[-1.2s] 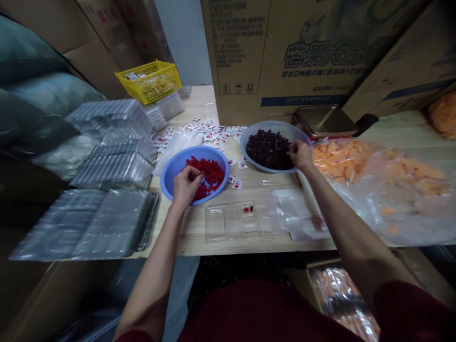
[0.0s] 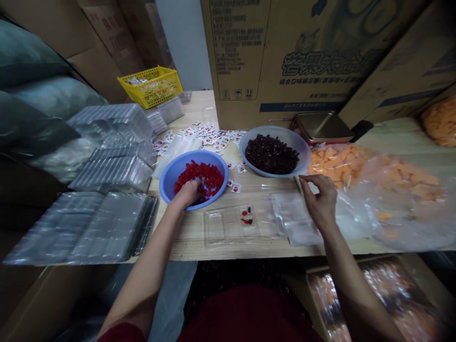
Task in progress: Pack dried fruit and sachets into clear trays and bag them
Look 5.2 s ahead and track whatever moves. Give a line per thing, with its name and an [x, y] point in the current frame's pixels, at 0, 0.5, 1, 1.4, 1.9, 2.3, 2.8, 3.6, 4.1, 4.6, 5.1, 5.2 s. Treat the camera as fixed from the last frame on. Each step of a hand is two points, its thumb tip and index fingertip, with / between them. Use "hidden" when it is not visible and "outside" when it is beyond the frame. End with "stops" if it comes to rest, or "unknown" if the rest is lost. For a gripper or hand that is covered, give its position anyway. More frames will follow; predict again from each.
red dried fruit pieces: hidden [211, 200] [251, 226] [252, 225] [252, 231] stops
small white and red sachet: [236, 188] [236, 188] [236, 188] [236, 188] [236, 188] [236, 188] [236, 188] [236, 188] [233, 200] [231, 215] [234, 213] [234, 212]
small white and red sachet: hidden hidden hidden hidden hidden hidden hidden hidden [248, 186] [260, 216] [242, 226] [241, 225]
left hand: [201, 196]/[203, 191] [213, 197]/[211, 194] [252, 230]/[250, 223] [252, 229]/[253, 223] [208, 202]/[211, 198] [194, 187]/[194, 185] [195, 194]/[196, 190] [226, 197]/[231, 192] [234, 189]/[240, 187] [225, 212]/[238, 202] [230, 211]/[234, 210] [232, 212]/[234, 210]
right hand: [302, 182]/[299, 181] [259, 221]/[256, 216] [256, 227]/[254, 223] [253, 227]/[252, 224] [259, 235]/[251, 235] [294, 177]/[290, 169] [279, 157]/[277, 155] [249, 198]/[245, 195] [251, 188]/[247, 188] [264, 218]/[258, 215] [244, 228]/[240, 224] [242, 228]/[241, 223]

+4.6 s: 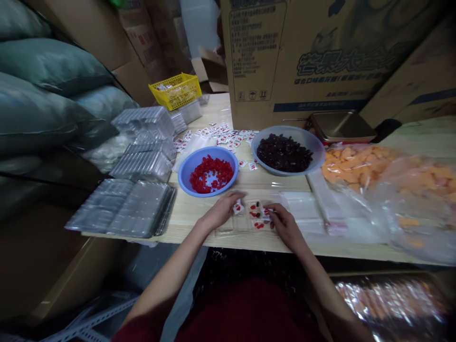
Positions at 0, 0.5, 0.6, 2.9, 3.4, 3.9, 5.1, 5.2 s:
small white and red sachet: [268, 213] [250, 221] [249, 220] [241, 220] stops
orange dried mango pieces: hidden hidden hidden hidden outside [235, 212] [228, 214] [229, 217]
right hand: [270, 212]/[265, 209] [250, 220]/[247, 217] [249, 219]/[248, 215] unknown

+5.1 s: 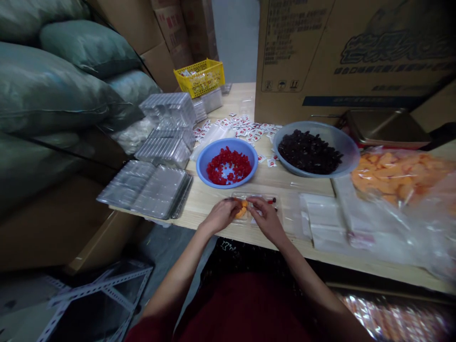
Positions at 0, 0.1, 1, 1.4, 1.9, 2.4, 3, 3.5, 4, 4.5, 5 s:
clear plastic compartment tray: [254, 210] [254, 210] [254, 210] [254, 210] [254, 210] [254, 210] [254, 210] [254, 210] [254, 210] [254, 217] [260, 227]
red dried fruit pieces: [272, 220] [272, 220] [272, 220] [272, 220] [272, 220] [272, 220] [272, 220] [272, 220] [272, 220] [268, 233] [276, 246]
small white and red sachet: [255, 200] [255, 200] [255, 200] [255, 200] [255, 200] [255, 200] [255, 200] [255, 200] [255, 200] [256, 208] [264, 219]
small white and red sachet: [254, 215] [254, 215] [254, 215] [254, 215] [254, 215] [254, 215] [254, 215] [254, 215] [254, 215] [252, 223] [259, 236]
orange dried mango pieces: [242, 208] [242, 211] [238, 206] [238, 206] [238, 206] [238, 206] [238, 206] [238, 206] [238, 206] [243, 209] [245, 218]
clear plastic tray lid: hidden hidden [167, 187] [167, 187] [165, 186] [166, 187] [156, 193] [248, 208] [253, 205] [254, 216] [262, 227]
left hand: [238, 211]/[242, 211] [240, 209]/[244, 211] [178, 194]/[177, 191] [171, 194]/[172, 196] [172, 193]/[172, 196] [174, 195]/[174, 197] [146, 191]/[153, 192] [228, 214]/[230, 207] [230, 204]/[226, 199] [238, 212]/[244, 197] [250, 221]/[244, 212]
right hand: [249, 207]/[246, 201] [247, 211]/[241, 208] [263, 208]/[262, 200] [267, 213]/[265, 204] [269, 216]/[267, 206] [271, 218]/[269, 208] [273, 218]/[269, 205] [273, 234]/[267, 215] [265, 193]/[265, 188] [272, 211]/[266, 204] [283, 224]/[276, 211]

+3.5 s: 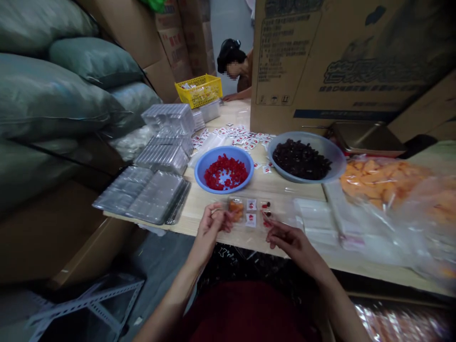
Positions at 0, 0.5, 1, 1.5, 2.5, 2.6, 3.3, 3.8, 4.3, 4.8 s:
clear plastic compartment tray: [251, 213] [251, 213] [251, 222] [258, 232] [249, 221] [249, 221] [251, 219] [263, 214] [289, 227] [300, 230]
red dried fruit pieces: [270, 226] [270, 226] [265, 238] [272, 252] [268, 227] [268, 226] [272, 222] [286, 216] [310, 237] hidden
small white and red sachet: [252, 204] [252, 204] [253, 213] [261, 224] [250, 213] [249, 212] [250, 210] [262, 204] [289, 220] [301, 222]
small white and red sachet: [251, 219] [251, 219] [249, 229] [258, 241] [253, 228] [253, 228] [256, 226] [269, 221] [294, 237] hidden
orange dried mango pieces: [236, 210] [236, 210] [240, 214] [243, 223] [234, 225] [234, 225] [236, 225] [248, 221] [271, 229] [283, 233]
clear plastic tray lid: [246, 212] [250, 210] [251, 221] [259, 231] [251, 220] [251, 220] [251, 219] [265, 214] [291, 226] [301, 230]
left hand: [227, 218]/[228, 212] [228, 210]/[224, 205] [236, 217]/[241, 202] [247, 226]/[242, 217] [239, 222]/[237, 215] [239, 222]/[236, 215] [239, 222]/[238, 216] [253, 217]/[249, 211] [275, 229]/[269, 222] [290, 229]/[281, 221]
right hand: [270, 237]/[264, 219] [261, 199]/[261, 194] [268, 216]/[263, 209] [279, 229]/[272, 216] [314, 226]/[317, 222] [310, 234]/[311, 231] [311, 225]/[315, 234] [316, 224]/[318, 230] [321, 223]/[322, 226] [312, 225]/[310, 229]

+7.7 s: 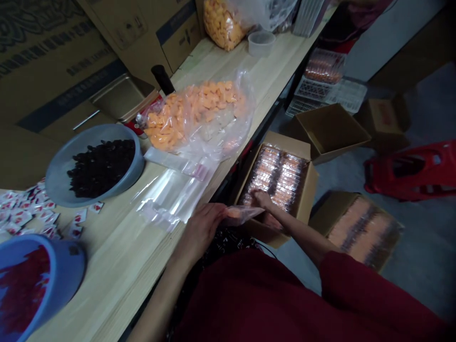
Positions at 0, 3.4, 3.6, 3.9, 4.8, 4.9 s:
clear plastic compartment tray: hidden outside [97, 325] [122, 281] [109, 294] [109, 294]
red dried fruit piece: hidden hidden hidden hidden [38, 285] [57, 273]
left hand: [224, 216]/[230, 210] outside outside [111, 321]/[113, 312] [10, 304]/[26, 295] [8, 311]/[25, 297]

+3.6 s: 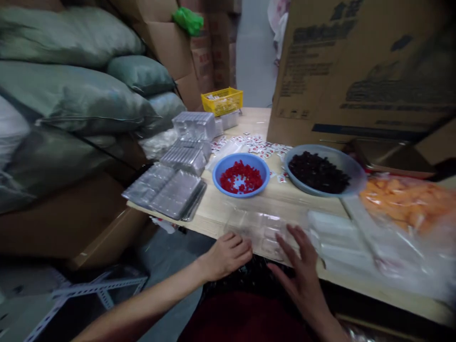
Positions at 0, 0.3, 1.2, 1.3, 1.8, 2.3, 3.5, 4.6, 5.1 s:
clear plastic compartment tray: [258, 233] [266, 227] [261, 224] [261, 224] [261, 224] [262, 221] [278, 222] [264, 230] [264, 225]
red dried fruit piece: hidden hidden [245, 178] [259, 186] [279, 222] [270, 211] [267, 205] hidden [280, 223]
dark dried fruit piece: hidden hidden hidden hidden [293, 213] [291, 219] hidden hidden [287, 220]
left hand: [243, 253]/[247, 249] [257, 239]/[259, 236] [249, 179]/[250, 181] [259, 186]/[261, 186] [281, 219]/[281, 222] [270, 213]/[271, 213] [266, 209]/[269, 207] [258, 192]/[260, 191] [244, 187]/[241, 186]
right hand: [275, 259]/[278, 236] [271, 252]/[266, 241] [308, 180]/[310, 179] [312, 181]/[312, 179] [294, 213]/[295, 215] [291, 223]/[289, 218] [295, 210]/[297, 214] [279, 243]/[280, 223] [328, 183]/[326, 182]

